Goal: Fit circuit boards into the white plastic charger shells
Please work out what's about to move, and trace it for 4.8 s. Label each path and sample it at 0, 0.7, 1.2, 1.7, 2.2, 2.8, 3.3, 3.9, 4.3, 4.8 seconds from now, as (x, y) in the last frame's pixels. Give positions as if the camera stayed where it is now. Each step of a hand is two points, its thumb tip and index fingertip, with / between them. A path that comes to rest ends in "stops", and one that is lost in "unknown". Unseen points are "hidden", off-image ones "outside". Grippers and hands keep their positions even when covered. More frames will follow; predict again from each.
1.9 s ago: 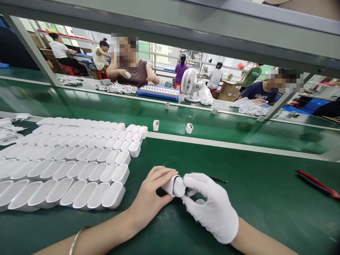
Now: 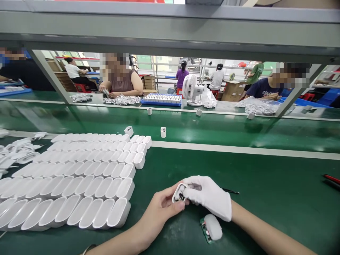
white plastic charger shell: (180, 193) (185, 187) (180, 201) (180, 211) (183, 196) (180, 195) (182, 198) (183, 202) (182, 177) (191, 138)
black tweezers: (227, 191) (227, 191) (227, 191) (214, 178) (198, 193) (196, 193) (201, 196) (209, 186) hidden hidden
left hand: (187, 202)/(187, 180) (183, 195)/(184, 189) (174, 219)/(181, 207) (183, 230)/(181, 207) (184, 201)/(180, 196) (182, 199)/(180, 194) (183, 201)/(180, 195) (183, 200)/(180, 191) (169, 187)/(170, 175) (160, 195)/(168, 188)
right hand: (180, 192)/(179, 195) (184, 197)/(184, 186) (201, 193)/(193, 177) (214, 179)/(210, 181) (216, 196)/(204, 195) (214, 199)/(199, 194) (215, 205)/(200, 195) (210, 184)/(207, 187) (184, 171)/(182, 171) (160, 156)/(157, 145)

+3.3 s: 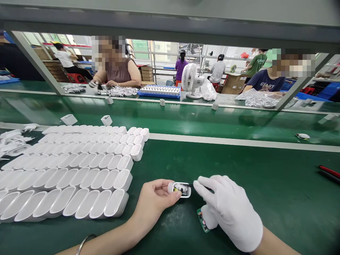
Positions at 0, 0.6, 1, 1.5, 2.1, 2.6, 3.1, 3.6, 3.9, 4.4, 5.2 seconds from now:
white plastic charger shell: (180, 190) (181, 194) (181, 168) (190, 127) stops
green circuit board with white pad: (206, 218) (206, 218) (206, 218) (206, 218) (206, 218) (207, 202) (192, 214) (190, 213) (188, 214) (182, 205) (186, 220)
white plastic charger shell: hidden hidden hidden hidden (166, 183) (176, 197) (179, 209) (181, 210) (182, 213) (182, 205) (186, 218)
black tweezers: (200, 187) (207, 176) hidden hidden hidden (216, 177) (216, 177) (216, 177) (216, 177) (216, 177) (200, 202)
left hand: (182, 191)/(178, 186) (181, 191)/(178, 182) (167, 178)/(168, 166) (157, 186)/(166, 179) (171, 184)/(168, 166) (182, 208)/(182, 171) (182, 211)/(192, 187) (182, 211)/(193, 189) (184, 214)/(195, 191) (192, 226)/(190, 186) (186, 227)/(196, 194)
right hand: (213, 195)/(198, 185) (208, 175)/(205, 178) (183, 162)/(181, 163) (158, 147)/(155, 136) (198, 219)/(181, 186) (216, 211)/(208, 200) (207, 216)/(197, 222) (201, 214)/(192, 217) (196, 220)/(191, 209) (208, 196)/(204, 174) (188, 225)/(183, 212)

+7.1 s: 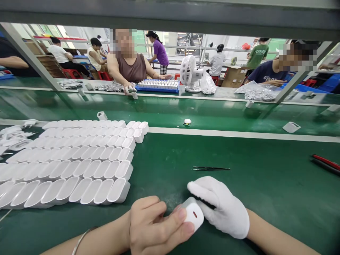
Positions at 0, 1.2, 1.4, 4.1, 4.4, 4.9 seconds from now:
green circuit board with white pad: hidden (189, 206) (187, 192) (221, 187) (217, 178) (217, 184)
white plastic charger shell: (192, 215) (185, 204) (176, 192) (188, 178) stops
green circuit board with white pad: (187, 122) (187, 122) (187, 122) hidden (173, 142) (170, 146)
left hand: (177, 219)/(189, 225) (194, 229)/(193, 191) (183, 202)/(179, 186) unknown
right hand: (200, 200)/(189, 189) (190, 210)/(182, 198) (191, 199)/(189, 194) (230, 182)/(210, 181) (230, 174)/(210, 171) (224, 180)/(210, 178)

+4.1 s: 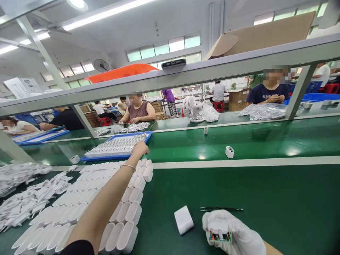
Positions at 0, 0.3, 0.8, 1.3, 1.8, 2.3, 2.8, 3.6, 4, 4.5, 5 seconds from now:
green circuit board with white pad: (219, 232) (217, 221) (214, 228) (209, 209) (195, 240) (195, 239) (195, 240) (195, 243) (191, 243) hidden hidden
white plastic charger shell: hidden hidden (155, 180) (177, 199) (183, 233) (183, 235) (184, 237) (187, 241) (187, 241) outside outside
right hand: (225, 225)/(210, 224) (226, 215)/(210, 211) (217, 223)/(209, 220) (211, 208)/(208, 205) (210, 245)/(203, 240) (210, 243)/(203, 250) (211, 244)/(203, 252) (204, 246)/(197, 249) outside/(192, 210) outside outside

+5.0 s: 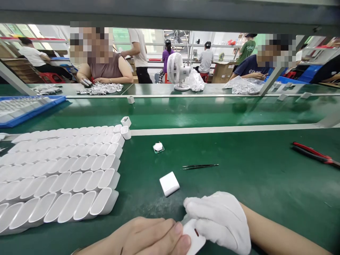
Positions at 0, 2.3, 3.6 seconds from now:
white plastic charger shell: (169, 184) (169, 184) (154, 176)
white plastic charger shell: (192, 237) (192, 239) (179, 119)
left hand: (174, 240)/(187, 233) (173, 248)/(187, 237) (154, 185)/(161, 166)
right hand: (198, 228)/(203, 235) (196, 229)/(180, 208) (158, 151)/(160, 149)

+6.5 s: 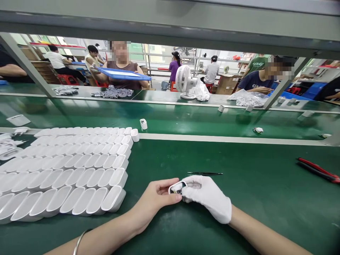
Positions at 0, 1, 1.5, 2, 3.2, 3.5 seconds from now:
white plastic charger shell: (177, 190) (180, 187) (179, 189) hidden (174, 184) (174, 182)
green circuit board with white pad: (178, 191) (181, 189) (179, 189) hidden (175, 184) (175, 182)
black tweezers: (205, 174) (205, 174) (203, 179) (197, 176) (189, 180) (189, 178)
left hand: (183, 195)/(183, 178) (182, 200)/(181, 184) (179, 191)/(181, 186) unknown
right hand: (180, 191)/(179, 190) (180, 188)/(179, 183) (192, 188)/(190, 183) (202, 175)/(200, 178) (204, 179)/(194, 179) (204, 178)/(194, 177)

